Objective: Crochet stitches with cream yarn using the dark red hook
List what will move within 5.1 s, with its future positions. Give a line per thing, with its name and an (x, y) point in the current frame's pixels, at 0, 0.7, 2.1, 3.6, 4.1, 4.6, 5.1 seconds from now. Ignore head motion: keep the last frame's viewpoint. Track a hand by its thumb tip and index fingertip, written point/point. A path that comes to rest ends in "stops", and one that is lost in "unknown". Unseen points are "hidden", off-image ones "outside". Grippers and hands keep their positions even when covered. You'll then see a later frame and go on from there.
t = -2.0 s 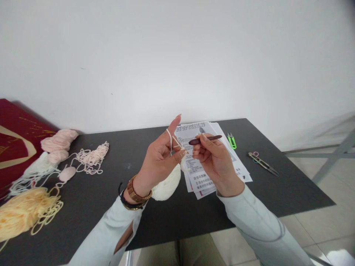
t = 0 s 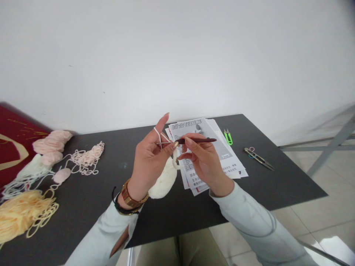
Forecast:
dark red crochet hook: (186, 141) (191, 146) (188, 147) (191, 144) (198, 143) (208, 148) (224, 164)
cream crochet piece: (175, 157) (184, 154) (172, 160) (169, 160) stops
left hand: (178, 143)/(167, 116) (177, 147)/(169, 116) (171, 154)/(175, 116) (170, 156)/(171, 113) stops
right hand: (188, 138)/(186, 136) (181, 147)/(180, 145) (191, 143)/(187, 143) (199, 136)/(192, 141) (203, 134)/(196, 141) (210, 143)/(205, 146) (207, 166)/(202, 159)

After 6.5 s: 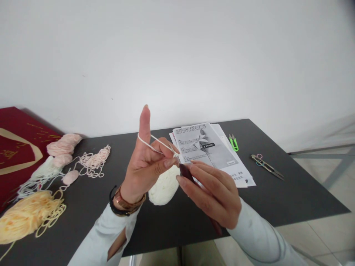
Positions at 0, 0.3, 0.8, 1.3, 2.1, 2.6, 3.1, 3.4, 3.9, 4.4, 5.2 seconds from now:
dark red crochet hook: (192, 181) (205, 191) (227, 167) (220, 160) (197, 150) (196, 150) (198, 169) (204, 158) (206, 156) (206, 155) (192, 150)
cream crochet piece: (176, 157) (175, 157) (175, 165) (174, 175) (177, 164) (179, 166) (174, 165) (168, 167) (165, 171) (163, 174) (177, 169)
left hand: (174, 161)/(145, 110) (174, 160)/(147, 109) (172, 166)/(155, 112) (174, 174)/(166, 117) (182, 158)/(179, 132) (184, 155)/(166, 121) (177, 155)/(176, 127) (174, 155)/(169, 119) (172, 158)/(164, 116) (171, 163)/(171, 122) (184, 161)/(178, 126)
right hand: (192, 190)/(180, 182) (193, 186)/(188, 178) (215, 166)/(208, 161) (222, 155)/(215, 158) (201, 143)/(195, 145) (196, 145)/(191, 143) (195, 167)/(187, 165) (201, 160)/(200, 154) (209, 156)/(206, 150) (213, 153)/(208, 150) (195, 144)/(189, 146)

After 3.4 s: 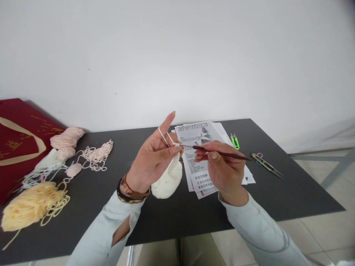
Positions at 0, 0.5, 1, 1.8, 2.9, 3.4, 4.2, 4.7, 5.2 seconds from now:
dark red crochet hook: (212, 151) (213, 149) (214, 149) (199, 145) (195, 146) (197, 144) (197, 145) (196, 148) (198, 151)
cream crochet piece: (176, 160) (173, 163) (172, 165) (183, 163) (186, 154) (184, 158) (184, 160) (191, 158) (190, 156)
left hand: (182, 148)/(176, 114) (181, 150)/(173, 111) (180, 155)/(179, 116) (191, 155)/(185, 121) (192, 153)/(178, 118) (190, 149)/(186, 126) (191, 150)/(181, 123) (192, 151)/(182, 121) (183, 151)/(185, 121)
right hand: (208, 154)/(208, 147) (217, 149)/(214, 144) (221, 146)/(216, 144) (201, 139)/(195, 141) (196, 142)/(194, 140) (198, 141)/(197, 140) (197, 143)/(196, 140) (189, 149)/(190, 144) (191, 151)/(195, 149)

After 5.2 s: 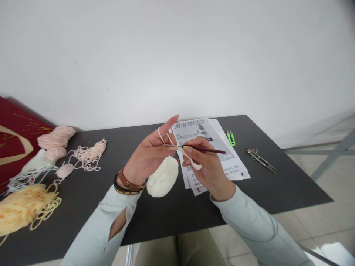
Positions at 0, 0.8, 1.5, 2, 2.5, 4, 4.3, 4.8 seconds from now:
dark red crochet hook: (192, 149) (202, 156) (197, 146) (195, 140) (199, 147) (221, 141) (226, 149) (219, 146)
cream crochet piece: (185, 154) (186, 146) (182, 154) (180, 146) (179, 147) stops
left hand: (177, 148)/(179, 118) (186, 143)/(179, 126) (184, 143)/(164, 119) (180, 142)/(165, 118) (181, 141)/(151, 116) (189, 148)/(163, 113) (190, 149)/(165, 114) (186, 149)/(172, 117)
right hand: (186, 149)/(189, 146) (188, 149)/(193, 147) (190, 144)/(193, 141) (195, 138)/(192, 134) (192, 146)/(193, 140) (213, 140)/(207, 140) (209, 148)/(204, 145) (201, 145)/(198, 144)

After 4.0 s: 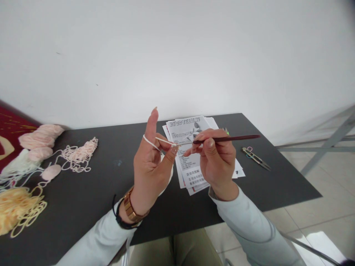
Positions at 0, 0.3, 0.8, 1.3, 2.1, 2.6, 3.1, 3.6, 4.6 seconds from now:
dark red crochet hook: (216, 140) (221, 148) (214, 145) (211, 135) (202, 138) (199, 138) (205, 148) (203, 158) (198, 143)
cream crochet piece: (175, 149) (175, 150) (173, 149) (175, 158) (180, 160) (176, 137) (163, 145) (163, 147) (172, 150)
left hand: (183, 148)/(154, 109) (184, 148)/(156, 111) (180, 148)/(165, 114) (177, 146)/(175, 122) (176, 146)/(172, 113) (182, 145)/(171, 113) (155, 136)/(174, 123) (170, 142)/(168, 119) (176, 145)/(160, 109)
right hand: (208, 139)/(201, 139) (204, 147)/(198, 144) (195, 145)/(192, 144) (206, 131)/(200, 135) (200, 132)/(196, 139) (196, 134)/(191, 137) (192, 148)/(192, 143) (187, 154)/(185, 148) (191, 143)/(192, 138)

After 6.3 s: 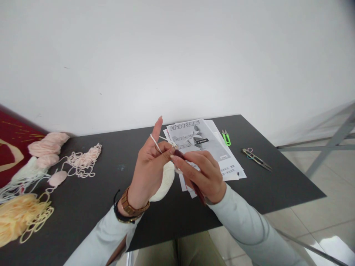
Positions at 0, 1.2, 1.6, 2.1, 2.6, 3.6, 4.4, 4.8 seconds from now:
dark red crochet hook: (186, 163) (190, 168) (195, 167) (195, 157) (197, 151) (201, 145) (208, 147) (210, 152)
cream crochet piece: (175, 158) (174, 161) (179, 157) (178, 160) (173, 160) (163, 165) (159, 172) (157, 173)
left hand: (179, 149)/(160, 119) (176, 152)/(168, 120) (178, 149)/(154, 114) (173, 153)/(170, 117) (177, 148)/(170, 120) (172, 150)/(160, 118) (173, 158)/(171, 127) (168, 164)/(180, 135)
right hand: (183, 168)/(171, 161) (185, 166)/(173, 162) (186, 161)/(177, 154) (186, 157)/(185, 151) (188, 152)/(188, 145) (198, 144)/(196, 141) (204, 149)/(202, 147) (206, 156)/(201, 154)

